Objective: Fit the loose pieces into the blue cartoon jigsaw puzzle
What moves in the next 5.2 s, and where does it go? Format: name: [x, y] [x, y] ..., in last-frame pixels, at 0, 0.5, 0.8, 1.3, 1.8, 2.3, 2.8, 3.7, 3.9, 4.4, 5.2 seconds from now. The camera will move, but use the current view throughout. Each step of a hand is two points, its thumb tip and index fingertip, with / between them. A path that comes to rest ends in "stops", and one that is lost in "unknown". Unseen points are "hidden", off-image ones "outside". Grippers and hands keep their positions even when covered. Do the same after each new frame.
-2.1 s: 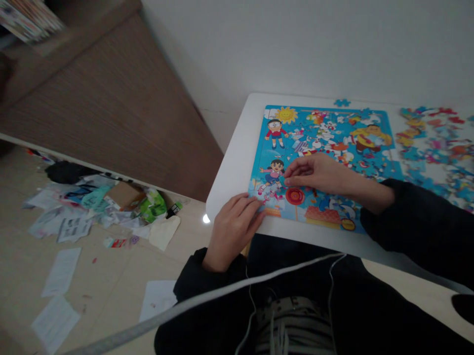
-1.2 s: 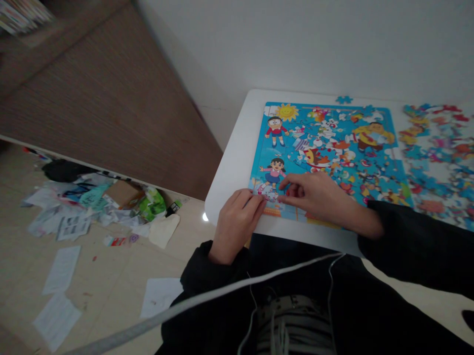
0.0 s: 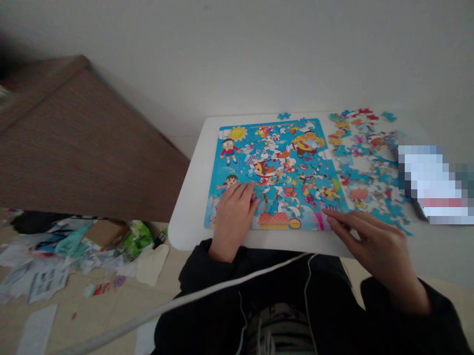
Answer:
left hand: [257, 198]/[256, 185] [256, 214]/[258, 202] [257, 220]/[261, 207] [280, 224]/[282, 212] [298, 228]/[302, 219] [288, 229]/[294, 222] [269, 226]/[278, 218] [278, 228]/[287, 220] [278, 228]/[285, 217] [283, 231]/[282, 211] [279, 230]/[283, 211]
right hand: [331, 223]/[321, 214] [286, 206]/[278, 189] [278, 206]/[271, 196] [348, 207]/[345, 197] [319, 216]/[311, 210] [334, 211]/[328, 200] [377, 222]/[371, 214] [345, 208]/[330, 197] [300, 193]/[290, 186] [292, 217]/[272, 194] [287, 180]/[273, 160]

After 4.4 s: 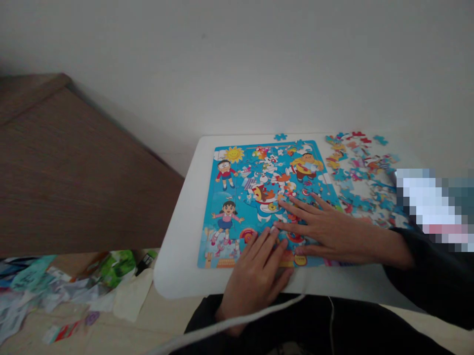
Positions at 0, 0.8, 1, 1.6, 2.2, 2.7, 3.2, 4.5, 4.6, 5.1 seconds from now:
pink, white and blue jigsaw piece: hidden hidden hidden [246, 172] [237, 197] [208, 238] [214, 238] [215, 240] [216, 237] [213, 238]
left hand: [289, 269]/[287, 244] [285, 266]/[288, 243] [287, 268]/[287, 244] [291, 270]/[291, 246] [254, 276]/[256, 263] [214, 264]/[215, 254] [214, 266]/[218, 255] [210, 249]/[214, 233] [211, 242]/[217, 227] [202, 242]/[214, 223]
right hand: [299, 253]/[275, 225] [290, 208]/[274, 185] [291, 207]/[276, 184] [253, 176]/[245, 171] [233, 201]/[235, 194] [223, 242]/[203, 232] [212, 240]/[219, 226] [228, 251]/[224, 244] [230, 250]/[223, 245] [223, 252]/[220, 243]

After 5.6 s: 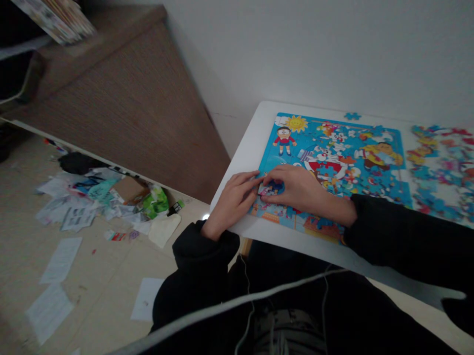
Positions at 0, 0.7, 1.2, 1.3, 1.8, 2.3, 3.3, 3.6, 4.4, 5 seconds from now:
left hand: [256, 191]/[265, 179] [260, 193]/[263, 185] [263, 202]/[263, 185] [263, 201]/[262, 187] [263, 202]/[265, 192] [266, 222]/[268, 208] [270, 229]/[273, 209] [263, 218]/[265, 205] [262, 216]/[258, 215] [257, 216]/[263, 201]
right hand: [262, 196]/[265, 187] [270, 192]/[268, 192] [269, 195]/[263, 189] [270, 196]/[261, 184] [270, 195]/[266, 187] [267, 194]/[270, 190] [268, 196]/[267, 189] [268, 196]/[266, 190] [268, 196]/[267, 189] [274, 191]/[268, 190]

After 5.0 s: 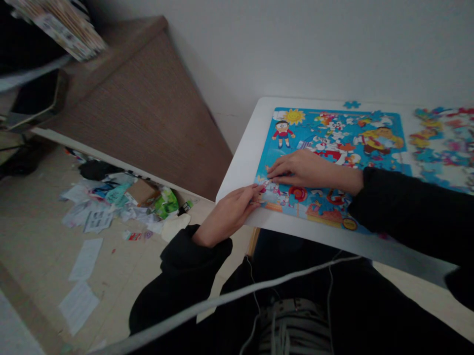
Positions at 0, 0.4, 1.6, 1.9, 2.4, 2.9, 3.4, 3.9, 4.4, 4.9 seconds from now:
light blue and pink jigsaw piece: hidden [264, 194] [274, 182] [277, 185] [273, 188] [278, 187] [277, 187] [279, 188] [298, 186] [281, 197]
left hand: [259, 205]/[264, 191] [262, 198]/[258, 198] [269, 192]/[272, 188] [273, 193]/[271, 187] [268, 190]/[270, 187] [265, 191]/[268, 188] [268, 192]/[268, 188] [276, 197]/[270, 186] [283, 203]/[278, 195] [276, 200]/[274, 195]
right hand: [274, 181]/[269, 181] [271, 175]/[271, 179] [280, 179]/[274, 174] [284, 186]/[276, 182] [282, 196]/[280, 195] [289, 196]/[289, 197] [283, 190]/[283, 187] [285, 191]/[292, 186] [302, 191]/[310, 184] [287, 204]/[288, 193]

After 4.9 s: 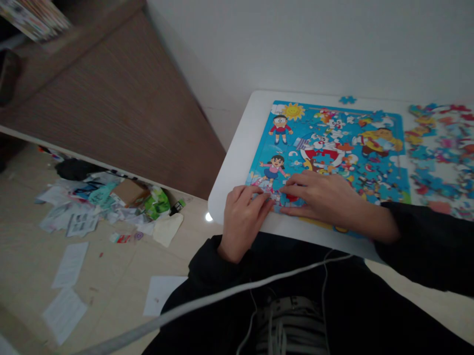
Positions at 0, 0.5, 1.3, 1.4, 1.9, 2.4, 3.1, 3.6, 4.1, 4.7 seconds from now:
light blue and pink jigsaw piece: [278, 198] [277, 196] [279, 192] [274, 190] [270, 187] [279, 185] [302, 185] [296, 188] [282, 193] [279, 192]
left hand: [272, 202]/[270, 197] [263, 196]/[265, 187] [267, 201]/[270, 194] [267, 201]/[270, 194] [268, 201]/[271, 190] [268, 201]/[273, 187] [269, 201]/[275, 187] [271, 202]/[274, 188] [273, 202]/[274, 189] [273, 205]/[273, 200]
right hand: [284, 205]/[284, 194] [286, 200]/[285, 192] [289, 196]/[286, 189] [285, 193]/[282, 186] [280, 192]/[279, 188] [287, 190]/[286, 190] [301, 192]/[303, 183] [292, 193]/[289, 176] [287, 197]/[286, 189] [286, 191]/[283, 192]

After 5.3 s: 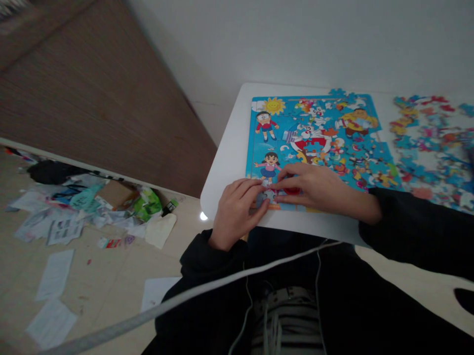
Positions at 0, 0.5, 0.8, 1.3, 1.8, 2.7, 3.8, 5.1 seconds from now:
light blue and pink jigsaw piece: [270, 192] [270, 193] [268, 195] [273, 195] [281, 194] [281, 194] hidden hidden
left hand: [267, 201]/[268, 191] [268, 200]/[267, 191] [268, 201]/[267, 191] [267, 198]/[267, 191] [264, 198]/[265, 189] [272, 198]/[271, 193] [279, 189]/[281, 177] [276, 189]/[281, 177]
right hand: [277, 197]/[271, 190] [276, 202]/[273, 191] [287, 210]/[276, 203] [290, 217]/[274, 202] [279, 227]/[270, 203] [329, 195]/[318, 187] [291, 162]/[292, 159] [289, 187]/[286, 171]

